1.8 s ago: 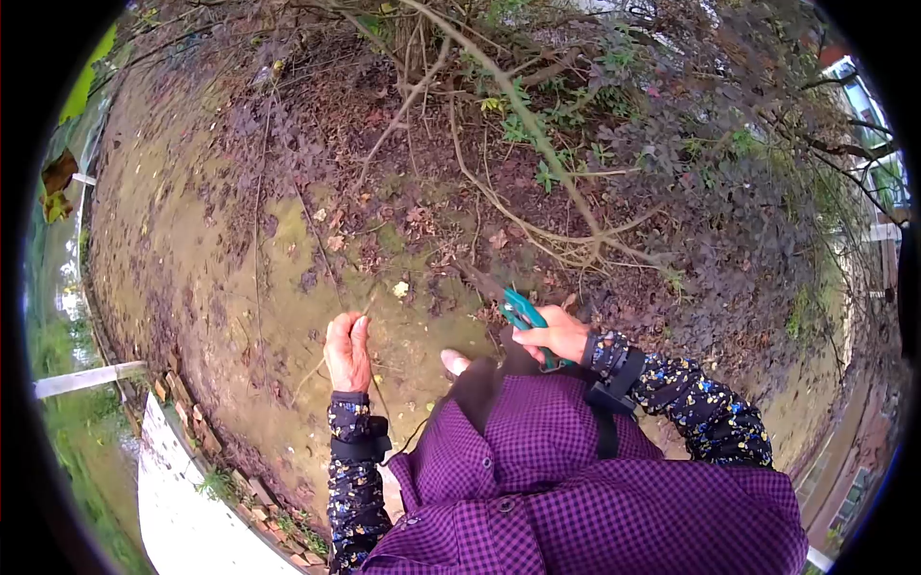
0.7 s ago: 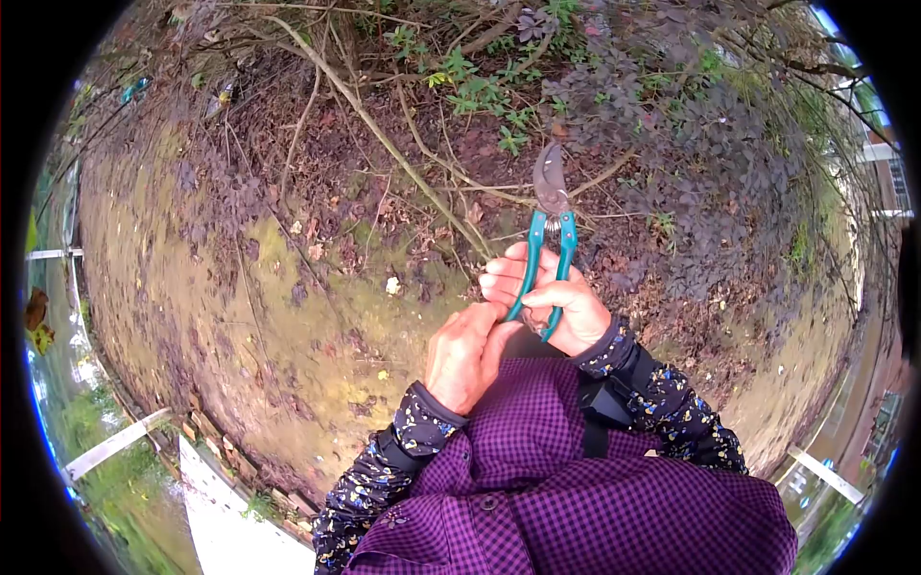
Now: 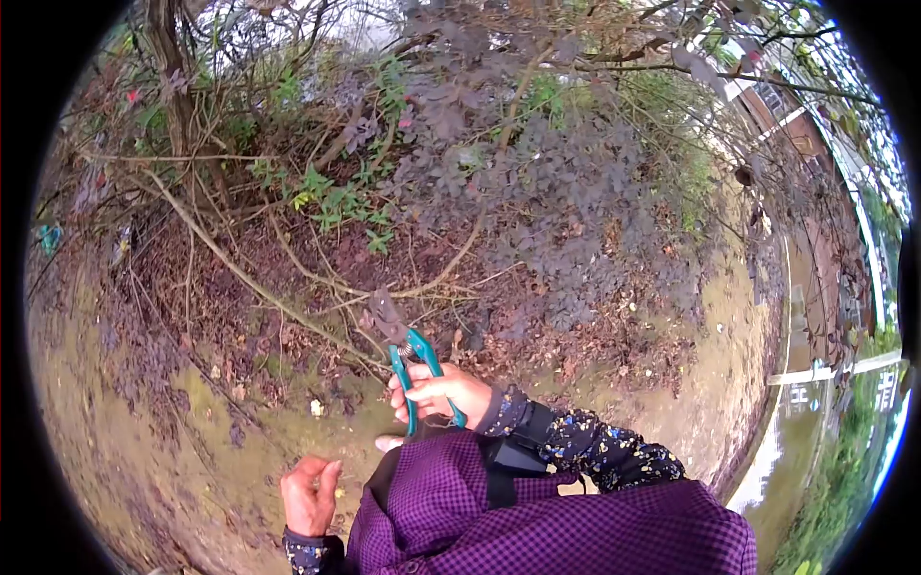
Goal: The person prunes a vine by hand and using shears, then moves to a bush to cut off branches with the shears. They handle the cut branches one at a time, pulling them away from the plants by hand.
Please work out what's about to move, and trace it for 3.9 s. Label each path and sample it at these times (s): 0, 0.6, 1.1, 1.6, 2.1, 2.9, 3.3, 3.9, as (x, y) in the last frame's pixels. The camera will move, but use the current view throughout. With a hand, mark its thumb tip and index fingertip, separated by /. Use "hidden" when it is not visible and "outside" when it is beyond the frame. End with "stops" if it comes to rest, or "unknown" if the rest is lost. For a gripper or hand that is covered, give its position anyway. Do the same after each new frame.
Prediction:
teal pruning shears: (407, 356) (414, 384) (264, 451) (186, 432) (149, 432) (139, 461) (146, 466) (147, 470)
left hand: (335, 464)/(330, 471) (322, 487)/(317, 482) outside/(229, 574) (125, 534)/(120, 530) unknown
right hand: (410, 389)/(395, 383) (407, 408)/(402, 405) (285, 484)/(285, 477) (201, 461)/(202, 450) (164, 457)/(167, 450) (152, 484)/(153, 473) (158, 485)/(160, 476) (162, 489)/(166, 484)

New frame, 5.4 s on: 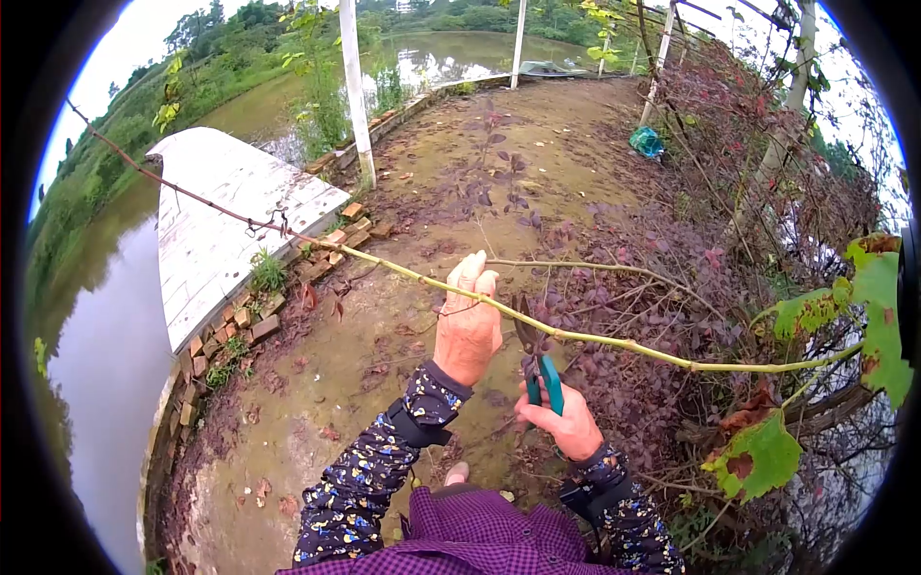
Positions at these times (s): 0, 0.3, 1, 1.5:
purple-leaved bush branch: (497, 262) (500, 266) (510, 275) (510, 283)

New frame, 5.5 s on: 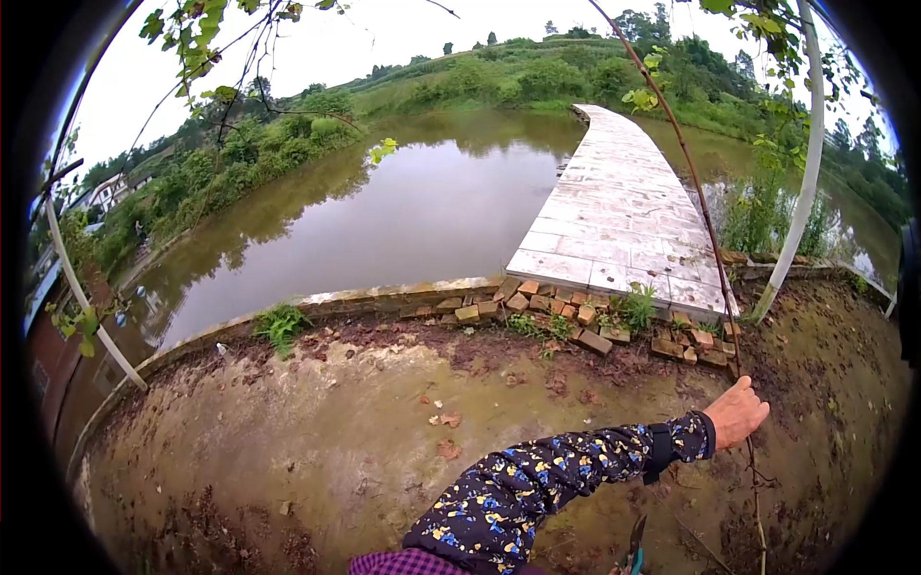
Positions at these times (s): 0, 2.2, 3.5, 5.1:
teal pruning shears: (635, 555) hidden (331, 12) (445, 221)
straight gray-brown vine stick: (443, 7) hidden (330, 64) (350, 201)

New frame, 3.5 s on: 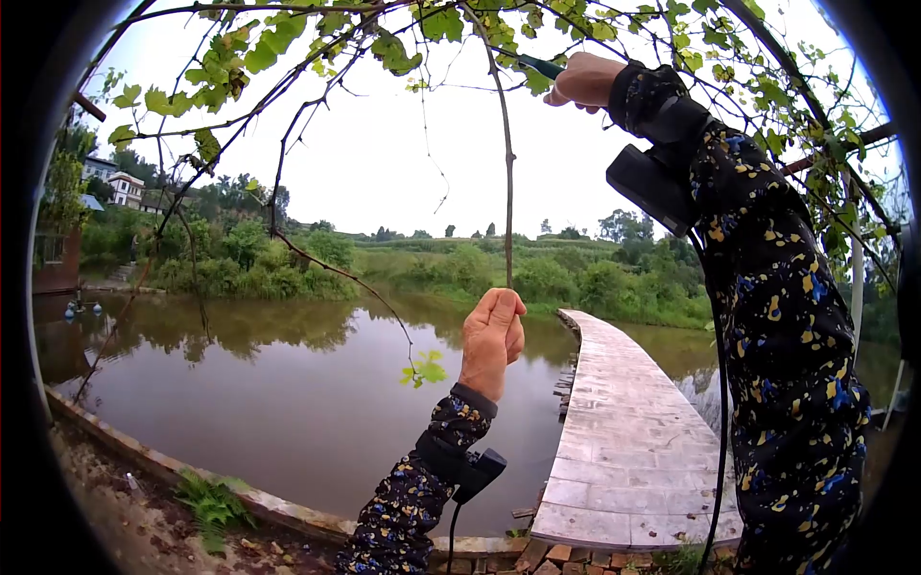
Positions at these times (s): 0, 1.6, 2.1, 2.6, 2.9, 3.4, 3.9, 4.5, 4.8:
teal pruning shears: (538, 66) outside (574, 570) (544, 561) (522, 552) (193, 274) (146, 238) (162, 234) (160, 232)
straight gray-brown vine stick: (509, 194) (395, 503) (325, 462) (244, 397) (198, 348) (121, 348) (94, 330) stops
dark brown vine branch: (194, 273) (194, 273) (194, 273) (216, 296) (235, 315) (197, 325) (193, 330) (180, 334) (180, 337)
left hand: (507, 287)/(519, 308) (408, 559)/(413, 564) unknown
right hand: (542, 91)/(574, 99) outside unknown

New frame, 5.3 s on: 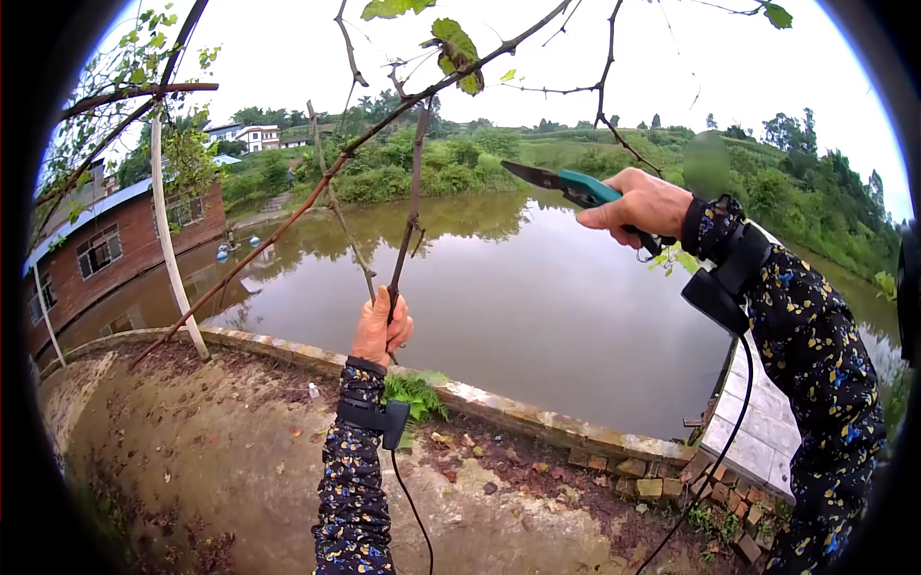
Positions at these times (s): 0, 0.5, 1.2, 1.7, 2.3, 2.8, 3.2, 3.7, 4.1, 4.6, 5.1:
teal pruning shears: (578, 187) (646, 387) (703, 437) (720, 441) (742, 472) (702, 298) (653, 270) (631, 277) (617, 345) (591, 293) (535, 180)
straight gray-brown vine stick: (345, 230) (545, 392) (476, 91) (581, 236) (511, 284) (474, 288) (464, 285) (543, 277) (372, 129) (392, 203) (351, 256)
dark brown vine branch: (412, 223) (547, 161) (519, 139) (528, 247) (596, 295) (572, 315) (562, 325) (509, 361) (345, 207) (417, 267) (399, 309)
reddish vine branch: (259, 252) (259, 252) (259, 252) (259, 252) (259, 252) (259, 252) (259, 252) (259, 252) (259, 252) (446, 238) (425, 265)
left hand: (383, 283)/(399, 317) (516, 459)/(513, 469) (527, 151)/(538, 157) (532, 310)/(530, 327) (576, 381)/(579, 413) (552, 399)/(560, 427) (542, 393)/(551, 425) (521, 412)/(503, 448) (391, 245)/(377, 212) (434, 263)/(454, 274) (422, 335)/(443, 348)
right hand: (580, 216)/(611, 229) (647, 409)/(663, 413) (697, 461)/(700, 469) (709, 474)/(711, 478) (730, 503)/(731, 502) (708, 360)/(736, 338) (661, 325)/(706, 312) (636, 318)/(671, 319) (623, 376)/(653, 369) (584, 329)/(622, 341) (530, 224)/(569, 229)

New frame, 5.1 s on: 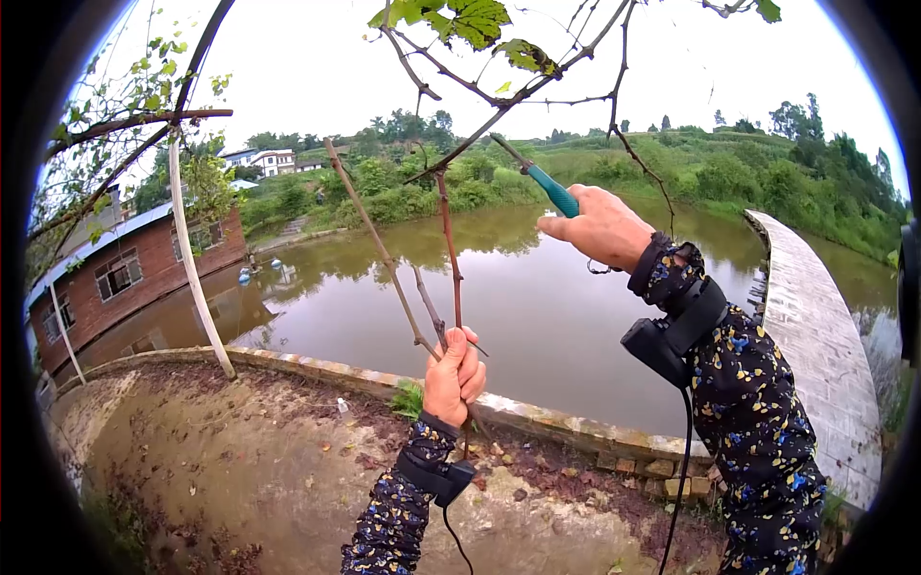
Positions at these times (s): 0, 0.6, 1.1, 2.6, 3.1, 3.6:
teal pruning shears: (544, 183) (457, 114) (464, 201) (675, 292) (706, 375) outside
straight gray-brown vine stick: (386, 259) (388, 262) (442, 324) (545, 364) (520, 338) (569, 447)
dark brown vine branch: (430, 305) (409, 319) (450, 361) (574, 415) (525, 385) hidden
reddish vine branch: (453, 262) (333, 270) (443, 340) (596, 370) (590, 356) hidden
left hand: (452, 327)/(471, 338) (467, 341)/(485, 350) (494, 391)/(508, 402) (594, 444)/(604, 457) (537, 407)/(541, 418) (560, 520)/(559, 533)
right hand: (542, 220)/(577, 224) (468, 154)/(517, 148) (463, 235)/(533, 255) (680, 328)/(710, 313) (711, 415)/(737, 404) outside

